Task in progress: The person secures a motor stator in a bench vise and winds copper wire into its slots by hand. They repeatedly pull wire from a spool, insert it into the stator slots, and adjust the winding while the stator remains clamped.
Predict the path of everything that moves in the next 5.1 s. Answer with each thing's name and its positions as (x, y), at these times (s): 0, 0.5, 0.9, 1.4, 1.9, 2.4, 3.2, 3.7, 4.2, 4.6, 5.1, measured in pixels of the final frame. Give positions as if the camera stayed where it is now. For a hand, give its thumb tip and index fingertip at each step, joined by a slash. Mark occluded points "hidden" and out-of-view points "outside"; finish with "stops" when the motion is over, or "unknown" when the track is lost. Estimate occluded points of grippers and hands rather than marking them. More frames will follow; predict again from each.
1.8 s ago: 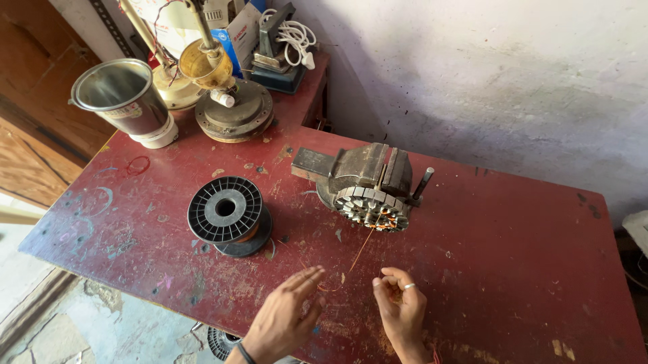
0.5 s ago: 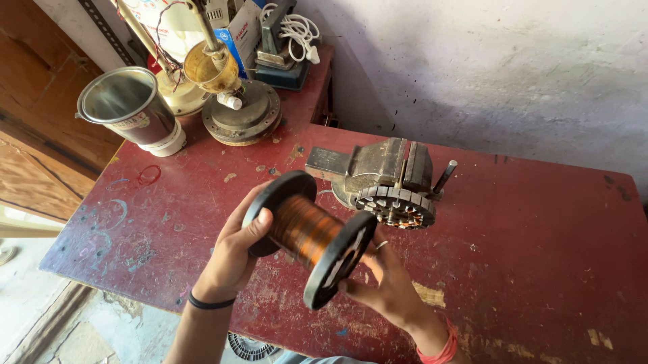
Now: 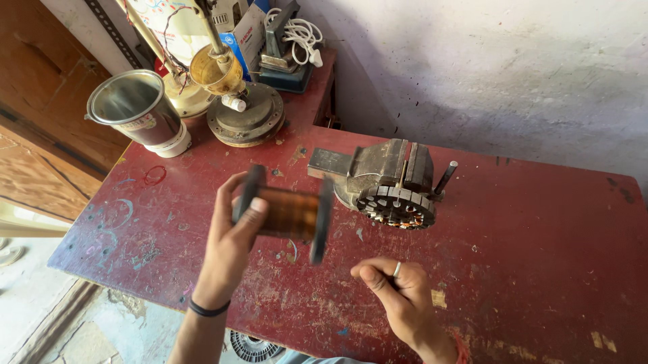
black spool of copper wire: (287, 213) (208, 199) (160, 205) (178, 226) (192, 208) (205, 208) (211, 209) stops
thin copper wire strand: (349, 270) (389, 274) (444, 285) (449, 305) (422, 339) (360, 299) (394, 251) (413, 203) (404, 196) (402, 212) (404, 247)
left hand: (257, 201)/(251, 174) (186, 198)/(163, 181) (142, 204)/(110, 186) (163, 227)/(147, 187) (200, 213)/(160, 178) (242, 210)/(207, 175) (397, 236)/(410, 215) (402, 223)/(397, 214) (399, 217)/(395, 211) (415, 232)/(400, 222) (409, 288)/(417, 315)
right hand: (367, 272)/(356, 277) (415, 280)/(410, 291) (466, 292)/(461, 303) (471, 309)/(469, 321) (438, 331)/(442, 343) (441, 257)/(450, 250) (396, 260)/(400, 260) (423, 206)/(424, 202) (412, 176)/(413, 175) (407, 179)/(406, 181) (408, 180)/(409, 184)

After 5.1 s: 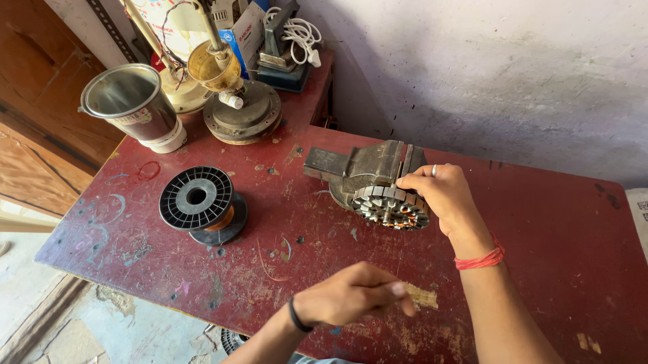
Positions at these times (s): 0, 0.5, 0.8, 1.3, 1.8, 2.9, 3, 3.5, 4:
thin copper wire strand: (397, 248) (374, 257) (373, 256) (370, 259) (360, 264) (374, 258) (388, 245) (385, 250) (374, 264)
left hand: (401, 289)/(408, 315) (349, 292)/(353, 310) (355, 297)/(359, 309) (345, 302)/(346, 316) (323, 314)/(323, 330) (315, 329)/(316, 333) (326, 313)/(328, 289) (369, 235)/(395, 170) (401, 216)/(409, 182)
right hand: (403, 181)/(403, 185) (405, 182)/(405, 185) (408, 182)/(410, 188) (405, 186)/(404, 193) (408, 188)/(407, 197) (395, 237)/(393, 236) (392, 243)/(389, 244) (374, 280)/(374, 283) (365, 289)/(365, 294)

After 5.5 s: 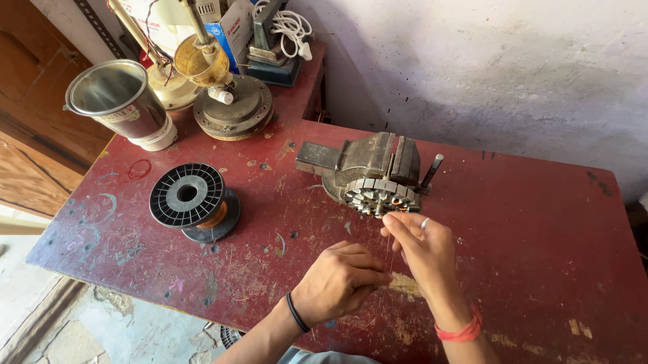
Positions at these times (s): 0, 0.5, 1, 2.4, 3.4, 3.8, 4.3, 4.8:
thin copper wire strand: (388, 250) (383, 233) (398, 206) (392, 198) (383, 191) (377, 205) (380, 238) (377, 243)
left hand: (373, 289)/(387, 282) (382, 230)/(395, 211) (384, 206)/(384, 201) (390, 214)/(381, 207) (377, 224)/(379, 199) (372, 239)/(375, 221) (362, 263)/(372, 254) (354, 274)/(368, 264)
right hand: (391, 221)/(389, 219) (387, 243)/(385, 240) (416, 212)/(411, 205) (404, 173)/(403, 165) (391, 173)/(390, 167) (396, 179)/(385, 176) (410, 185)/(406, 180) (400, 214)/(406, 179)

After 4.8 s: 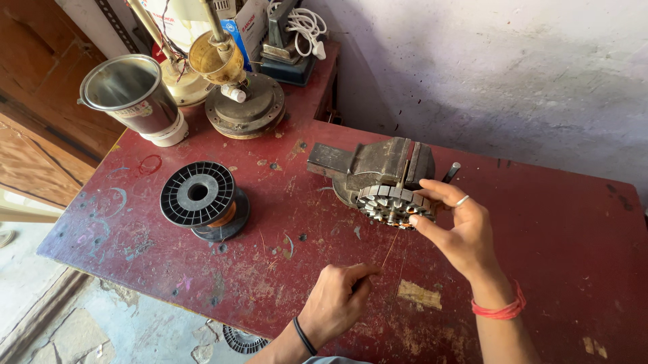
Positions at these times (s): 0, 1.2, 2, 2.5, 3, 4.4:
thin copper wire strand: (390, 250) (384, 262) (391, 251) (376, 257) (382, 258) (408, 218)
left hand: (365, 280)/(379, 271) (343, 311)/(365, 308) (386, 222)/(393, 177) (391, 230)/(410, 206) (399, 224)/(416, 197) (410, 218)/(423, 205)
right hand: (414, 221)/(422, 186) (402, 241)/(409, 233) (424, 245)/(472, 211) (403, 230)/(410, 186) (416, 239)/(423, 244) (435, 208)/(433, 201)

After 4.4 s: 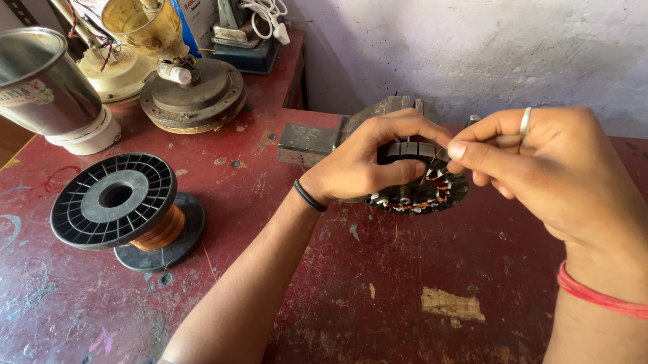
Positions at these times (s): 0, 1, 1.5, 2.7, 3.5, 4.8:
thin copper wire strand: (430, 168) (423, 188) (424, 187) (412, 259) (385, 291) (384, 242)
left hand: (427, 177)/(447, 151) (419, 170)/(442, 151) (419, 160)/(428, 148) (411, 126)/(410, 151) (411, 179)/(444, 152) (413, 189)/(444, 152)
right hand: (464, 157)/(456, 150) (449, 139)/(445, 127) (445, 138)/(445, 128) (424, 244)/(450, 256) (385, 284)/(415, 284) (372, 314)/(399, 319)

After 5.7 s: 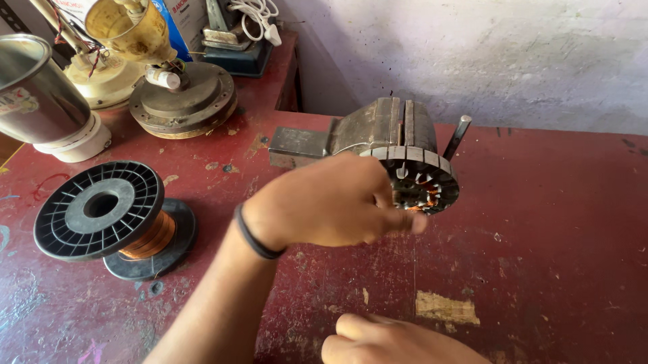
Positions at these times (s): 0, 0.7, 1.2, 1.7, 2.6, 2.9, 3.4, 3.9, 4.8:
thin copper wire strand: (414, 265) (415, 225) (424, 228) (430, 169) (434, 179) (432, 187) (441, 197) (404, 241) (411, 280)
left hand: (413, 228)/(381, 234) (414, 319)/(420, 325) (412, 210)/(432, 202) (414, 205)/(415, 172) (403, 169)/(418, 147) (419, 173)/(419, 156) (412, 185)/(412, 164) (411, 191)/(412, 165) (407, 192)/(414, 155)
right hand: outside (427, 242)/(424, 239) (445, 240)/(435, 228) (448, 146)/(446, 131) (449, 168)/(443, 143) (443, 184)/(444, 149) (462, 198)/(476, 196) (419, 229)/(450, 253) (419, 273)/(439, 290)

